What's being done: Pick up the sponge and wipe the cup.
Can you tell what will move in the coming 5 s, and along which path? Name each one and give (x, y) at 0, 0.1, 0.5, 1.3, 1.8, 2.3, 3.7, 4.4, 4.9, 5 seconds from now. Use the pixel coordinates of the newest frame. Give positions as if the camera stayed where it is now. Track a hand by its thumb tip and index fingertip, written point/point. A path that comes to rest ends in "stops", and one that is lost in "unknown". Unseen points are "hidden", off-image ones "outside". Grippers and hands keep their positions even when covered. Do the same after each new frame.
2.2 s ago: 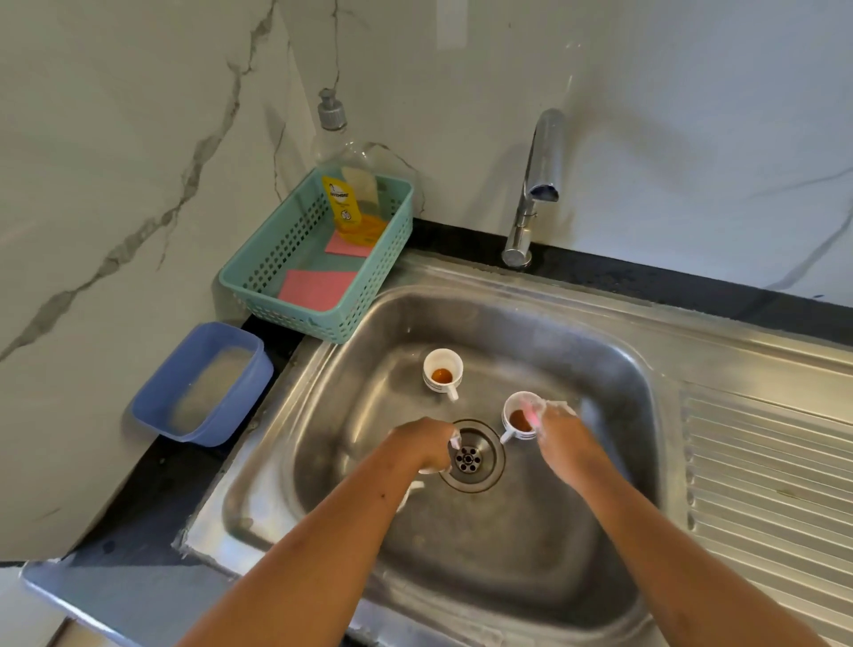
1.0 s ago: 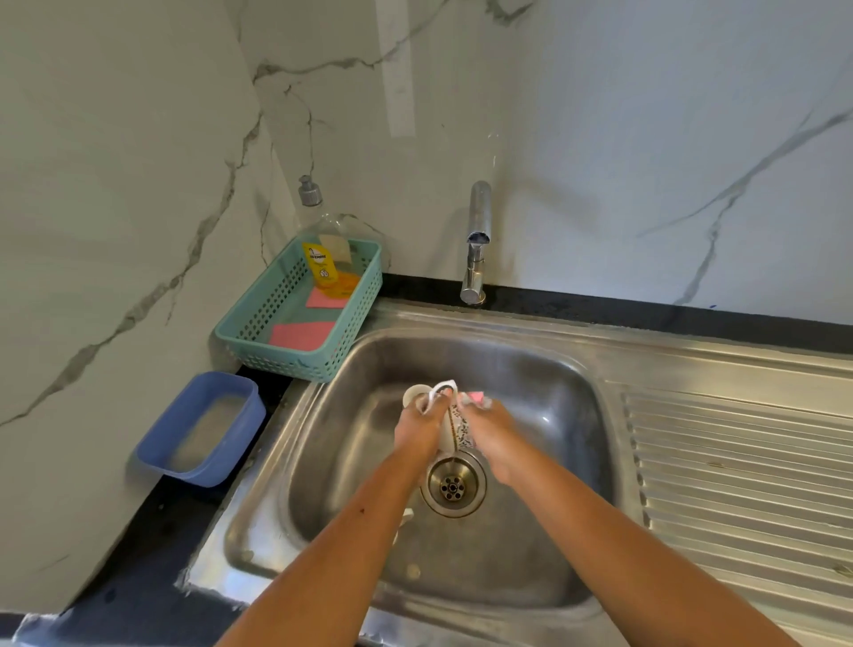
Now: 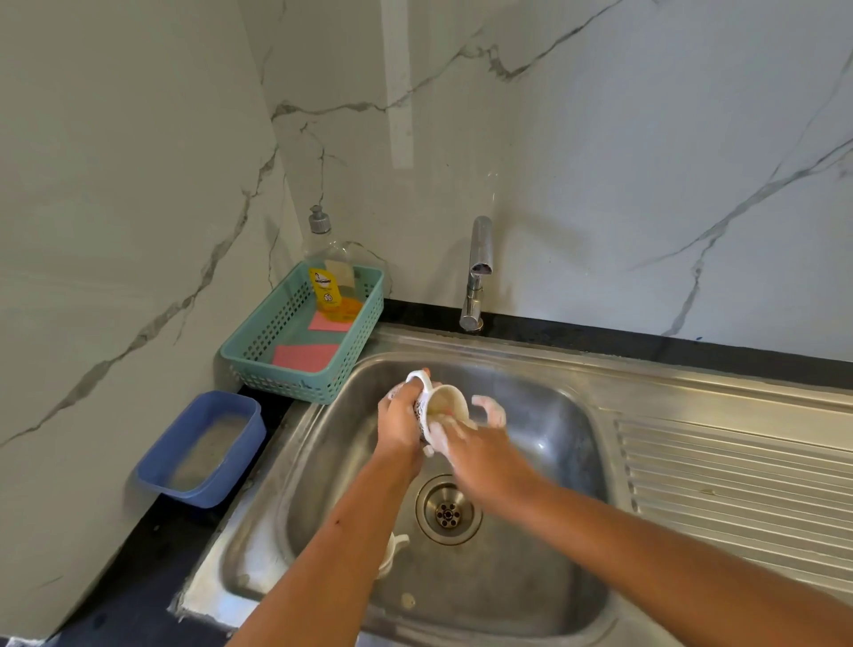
white patterned cup: (441, 410) (446, 428) (448, 380) (440, 387) (433, 359) (433, 367) (409, 362) (404, 356) (407, 361) (414, 359)
pink sponge: (443, 423) (441, 418) (432, 395) (422, 392) (437, 380) hidden (412, 365) (418, 338) (415, 348) hidden
left hand: (424, 387)/(437, 390) (437, 390)/(449, 403) (428, 359)/(447, 380) (431, 355)/(436, 368) (413, 339)/(433, 342) (421, 329)/(445, 352) (397, 335)/(434, 342) (397, 336)/(423, 336) stops
right hand: (460, 452)/(430, 439) (480, 442)/(456, 441) (421, 398)/(428, 386) (418, 393)/(417, 385) (431, 377)/(424, 362) (445, 398)/(435, 386) (435, 401)/(417, 361) (443, 445)/(435, 383) (427, 408)/(405, 364) (415, 392)/(402, 345)

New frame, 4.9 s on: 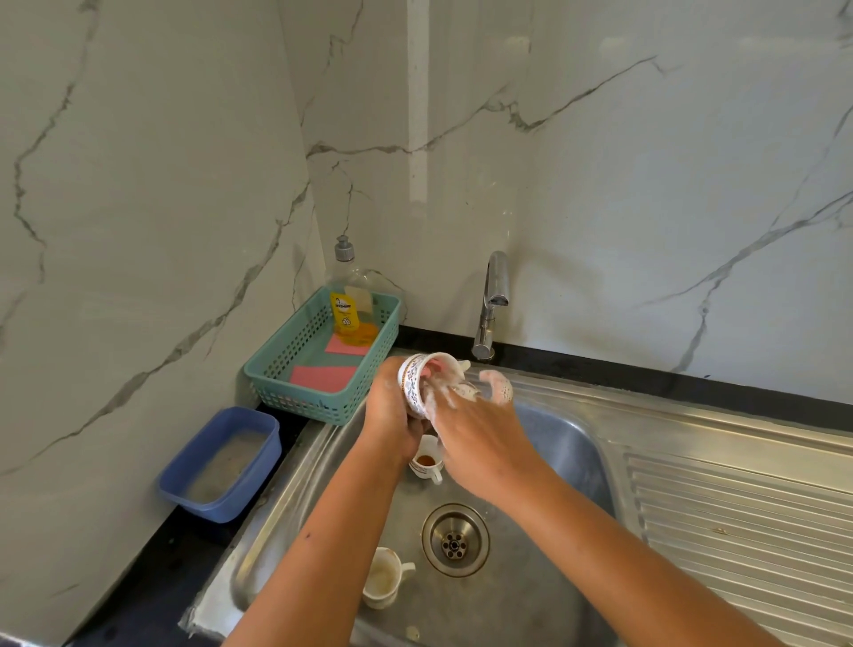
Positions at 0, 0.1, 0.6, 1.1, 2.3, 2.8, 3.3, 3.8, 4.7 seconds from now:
white patterned cup: (426, 384) (433, 383) (436, 372) (447, 391) (440, 366) (443, 381) (447, 381) (466, 344) (481, 396)
pink sponge: (435, 372) hidden hidden hidden hidden (448, 337) (457, 343) (493, 340) (498, 356)
left hand: (422, 364)/(439, 369) (418, 360)/(440, 363) (410, 350)/(420, 345) (433, 354)/(463, 362) (411, 328)/(432, 365) (402, 315)/(429, 365) (430, 324)/(440, 348) (462, 330)/(463, 362) (485, 333)/(468, 379)
right hand: (444, 431)/(424, 388) (433, 415)/(422, 369) (412, 395)/(416, 359) (468, 333)/(458, 350) (430, 341)/(415, 337) (444, 330)/(432, 340) (458, 350)/(432, 349) (487, 331)/(490, 309) (472, 337)/(462, 351)

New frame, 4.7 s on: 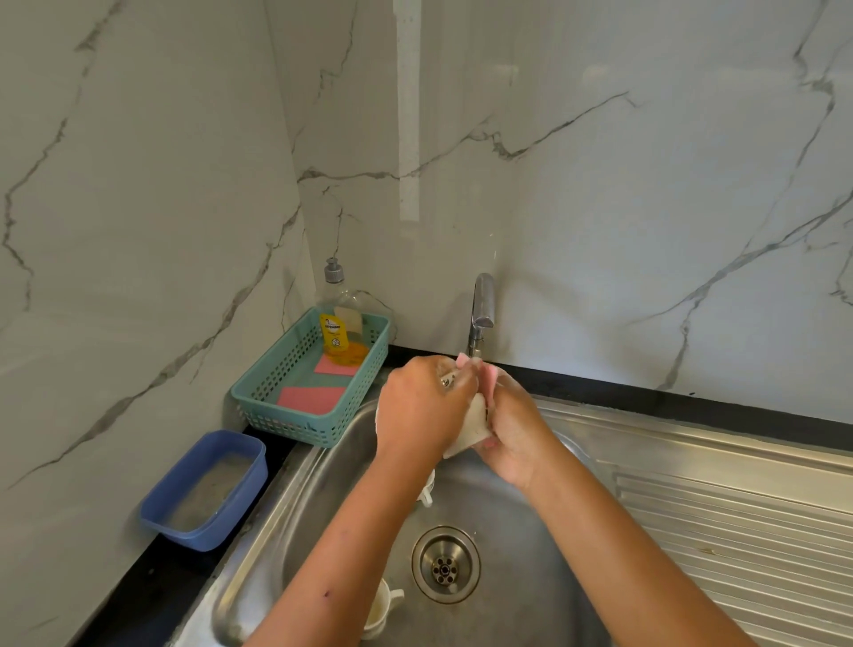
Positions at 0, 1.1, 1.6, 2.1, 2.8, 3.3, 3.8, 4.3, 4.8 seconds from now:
white patterned cup: (465, 418) (465, 420) (462, 395) (443, 402) (439, 394) (427, 381) (456, 374) (477, 390) (454, 400)
pink sponge: (482, 378) (480, 388) (489, 342) (427, 358) (479, 387) (463, 355) (478, 353) (510, 357) (490, 466)
left hand: (470, 355)/(452, 401) (468, 364)/(450, 407) (439, 361)/(462, 372) (413, 352)/(434, 352) (422, 368)/(444, 365) (448, 369)/(448, 362) (444, 350)/(465, 384) (481, 434)/(497, 386) (482, 402)/(452, 424)
right hand: (457, 358)/(447, 373) (470, 381)/(461, 382) (490, 348)/(469, 331) (412, 410)/(424, 371) (450, 376)/(465, 351) (457, 362)/(455, 343) (475, 354)/(453, 348) (509, 366)/(495, 360) (466, 390)/(441, 406)

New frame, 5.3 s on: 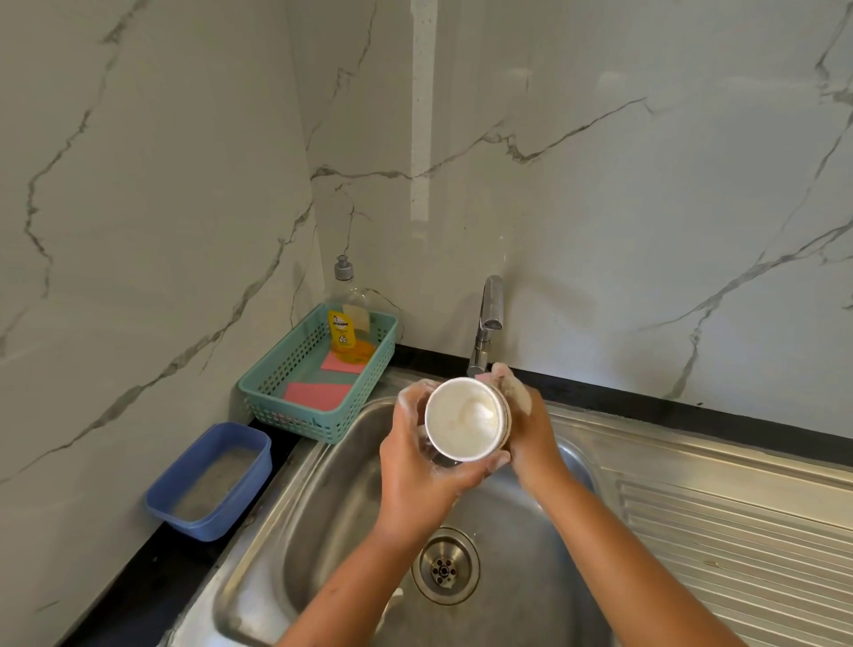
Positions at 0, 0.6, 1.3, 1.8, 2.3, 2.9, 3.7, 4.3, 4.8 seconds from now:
white patterned cup: (467, 419) (447, 395) (433, 417) (425, 411) (417, 395) (412, 401) (428, 407) (422, 414) (398, 421)
pink sponge: (490, 380) (484, 366) (455, 401) (435, 410) (433, 401) (429, 388) (443, 396) (440, 402) (415, 431)
left hand: (509, 460)/(449, 388) (483, 433)/(444, 369) (416, 384)/(452, 390) (412, 375)/(437, 387) (397, 365)/(421, 384) (400, 369)/(416, 378) (418, 372)/(448, 391) (417, 381)/(433, 393) (386, 380)/(417, 400)
right hand: (487, 365)/(475, 398) (465, 382)/(470, 350) (437, 398)/(443, 392) (468, 452)/(434, 426) (415, 459)/(398, 386) (396, 408)/(391, 403) (430, 392)/(423, 393) (412, 404)/(410, 408) (449, 426)/(432, 421)

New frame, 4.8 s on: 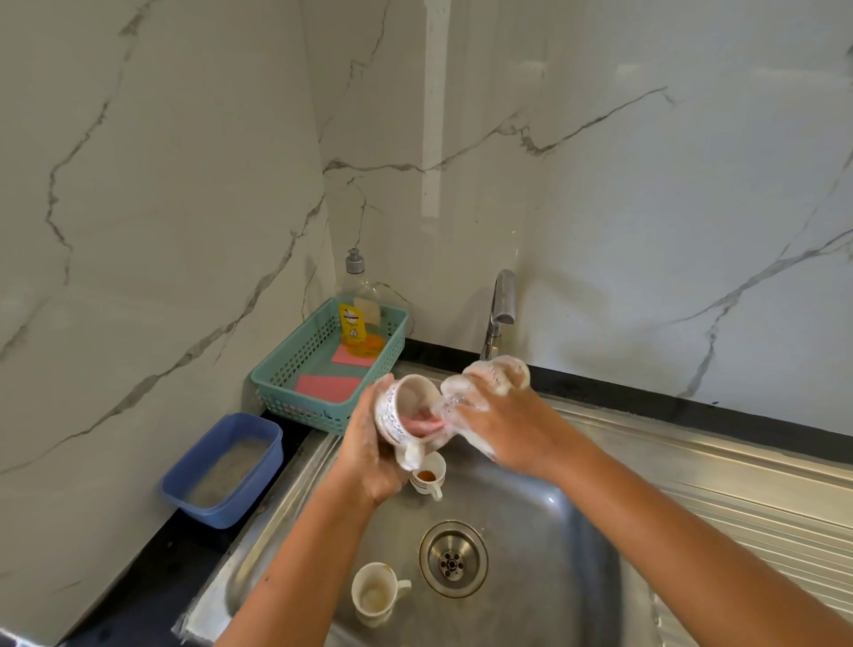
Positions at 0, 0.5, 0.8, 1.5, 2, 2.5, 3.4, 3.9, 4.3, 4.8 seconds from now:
white patterned cup: (408, 414) (407, 412) (414, 421) (443, 581) (447, 615) (444, 630) stops
white patterned cup: (428, 474) (428, 474) (428, 474) (428, 474) (428, 474) (428, 474) (428, 474) (426, 468) (418, 468) (418, 445)
pink sponge: (425, 424) hidden hidden hidden hidden (467, 573) (455, 435) (435, 461) (425, 453) (417, 455)
left hand: (396, 373)/(428, 393) (398, 382)/(423, 388) (389, 397)/(409, 401) (445, 562)/(448, 579) (435, 598)/(444, 585) (426, 606)/(439, 579) (422, 511)/(428, 506) (422, 511)/(421, 499) (406, 475)/(394, 465) (412, 416)/(426, 439)
right hand: (459, 419)/(443, 414) (438, 463)/(426, 444) (402, 458)/(395, 424) (450, 601)/(455, 597) (453, 615)/(447, 611) (476, 582)/(458, 564) (467, 437)/(454, 423) (445, 482)/(428, 474) (430, 461)/(430, 461) (436, 456)/(434, 462)

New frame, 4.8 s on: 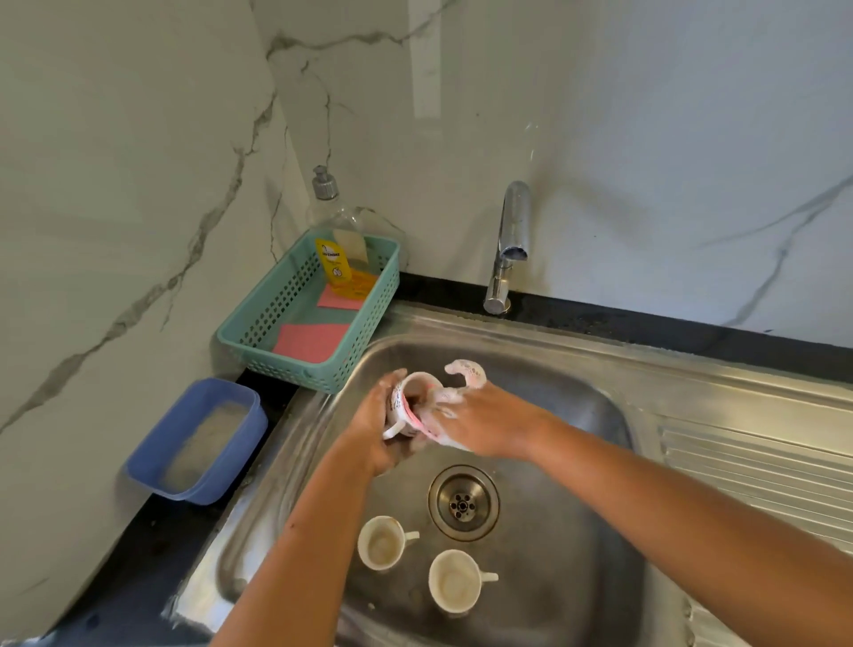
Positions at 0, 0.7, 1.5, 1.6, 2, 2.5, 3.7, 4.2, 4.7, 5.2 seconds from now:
white patterned cup: (416, 404) (398, 382) (394, 386) (390, 386) (391, 388) (393, 384) (365, 389) (365, 367) (369, 383) (390, 383)
pink sponge: (414, 418) (401, 396) (393, 375) (392, 372) (380, 403) (407, 364) (386, 368) (374, 369) (377, 366) (380, 363)
left hand: (407, 372)/(425, 398) (371, 330)/(421, 354) (375, 340)/(397, 372) (373, 342)/(397, 375) (372, 346)/(397, 376) (382, 335)/(400, 342) (352, 339)/(361, 356) (331, 338)/(353, 346) (353, 371)/(367, 375) (388, 333)/(389, 352)
right hand: (436, 418)/(435, 424) (430, 405)/(424, 402) (420, 453)/(379, 401) (421, 466)/(389, 416) (395, 441)/(379, 406) (438, 474)/(404, 415) (393, 461)/(353, 405) (342, 411)/(349, 354) (370, 411)/(376, 408) (384, 417)/(381, 395)

